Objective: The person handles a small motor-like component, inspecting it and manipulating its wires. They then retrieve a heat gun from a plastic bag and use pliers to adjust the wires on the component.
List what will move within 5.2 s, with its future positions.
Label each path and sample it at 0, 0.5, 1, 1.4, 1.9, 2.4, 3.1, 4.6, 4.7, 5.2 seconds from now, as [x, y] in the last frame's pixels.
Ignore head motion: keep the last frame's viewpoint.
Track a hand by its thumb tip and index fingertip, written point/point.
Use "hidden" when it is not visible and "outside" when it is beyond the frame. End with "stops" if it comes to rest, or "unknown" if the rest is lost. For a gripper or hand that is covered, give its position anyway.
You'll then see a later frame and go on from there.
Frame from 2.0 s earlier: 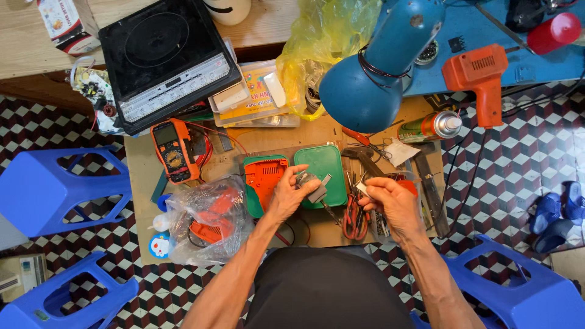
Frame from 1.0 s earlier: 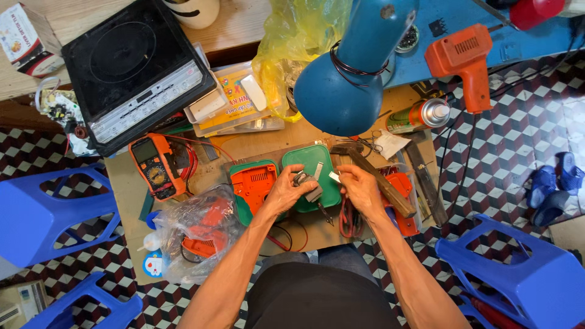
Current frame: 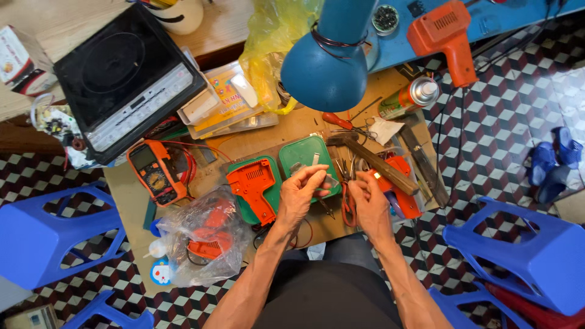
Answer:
thin flat metal strip: [331, 177] [318, 167] [297, 157] [294, 164] [300, 171] [325, 176] [329, 181] hidden hidden [303, 174]
red-handled pliers: [352, 178] [349, 180] [366, 190] [328, 209] [331, 213] [346, 218] [348, 220] [349, 208] [343, 207] [368, 196]
left hand: [321, 174]/[326, 168] [306, 176]/[308, 169] [290, 165]/[290, 159] [289, 173]/[287, 160] [297, 182]/[294, 166] [307, 181]/[337, 174] [311, 186]/[338, 183] [317, 187]/[342, 179] [312, 182]/[334, 176] [297, 182]/[313, 157]
right hand: [349, 188]/[356, 175] [343, 195]/[351, 186] [370, 205]/[361, 204] [340, 207]/[324, 207] [342, 204]/[322, 209] [338, 213]/[333, 229] [337, 218]/[335, 229] [338, 212]/[332, 216] [332, 214]/[327, 222] [363, 202]/[351, 199]

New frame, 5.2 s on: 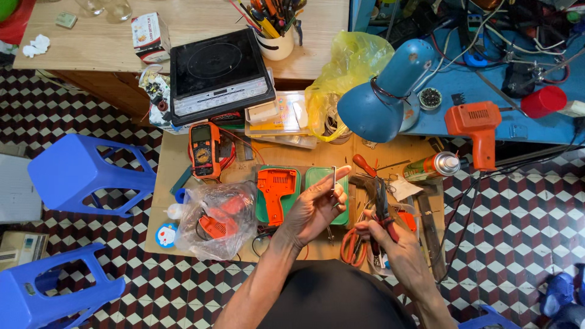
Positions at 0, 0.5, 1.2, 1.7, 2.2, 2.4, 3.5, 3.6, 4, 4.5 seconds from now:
thin flat metal strip: [335, 177] [338, 179] [351, 178] [332, 182] [339, 187] [339, 187] [328, 193] [319, 191] [308, 213] [311, 222]
red-handled pliers: [381, 210] [372, 207] [360, 203] [359, 204] [360, 207] [361, 208] [363, 213] [358, 225] [363, 241] [343, 217]
left hand: [328, 180]/[347, 169] [331, 182]/[353, 176] [346, 186]/[347, 170] [344, 190]/[335, 163] [339, 192]/[347, 191] [340, 193]/[348, 192] [325, 201]/[328, 193] [314, 198]/[318, 190] [299, 217]/[303, 214] [304, 217]/[308, 222]
right hand: [373, 222]/[363, 221] [366, 220]/[357, 223] [356, 211]/[345, 212] [356, 216]/[355, 230] [351, 219]/[355, 225] [351, 220]/[354, 226] [355, 224]/[350, 235] [350, 231]/[345, 239] [358, 245]/[364, 247] [310, 226]/[314, 215]

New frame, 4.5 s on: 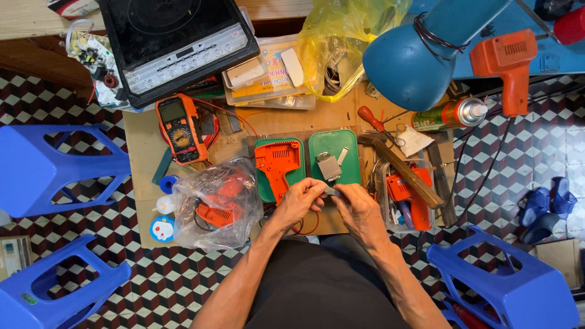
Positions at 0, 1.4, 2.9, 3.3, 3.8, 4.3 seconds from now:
small metal motor-like component with wires: [329, 166] [344, 156] [334, 159] [338, 161] [352, 163] [359, 166]
thin flat metal strip: [331, 191] [346, 172] [348, 164] [355, 162] [368, 180] [373, 183]
left hand: [321, 184]/[325, 188] [345, 162]/[319, 166] [318, 169]/[315, 170] [328, 175]/[322, 155] [333, 172]/[330, 150] [337, 170]/[335, 151]
right hand: [334, 199]/[337, 186] [363, 164]/[354, 165] [354, 170]/[353, 168] [363, 170]/[361, 167] [376, 189]/[372, 187] [381, 194]/[378, 189]

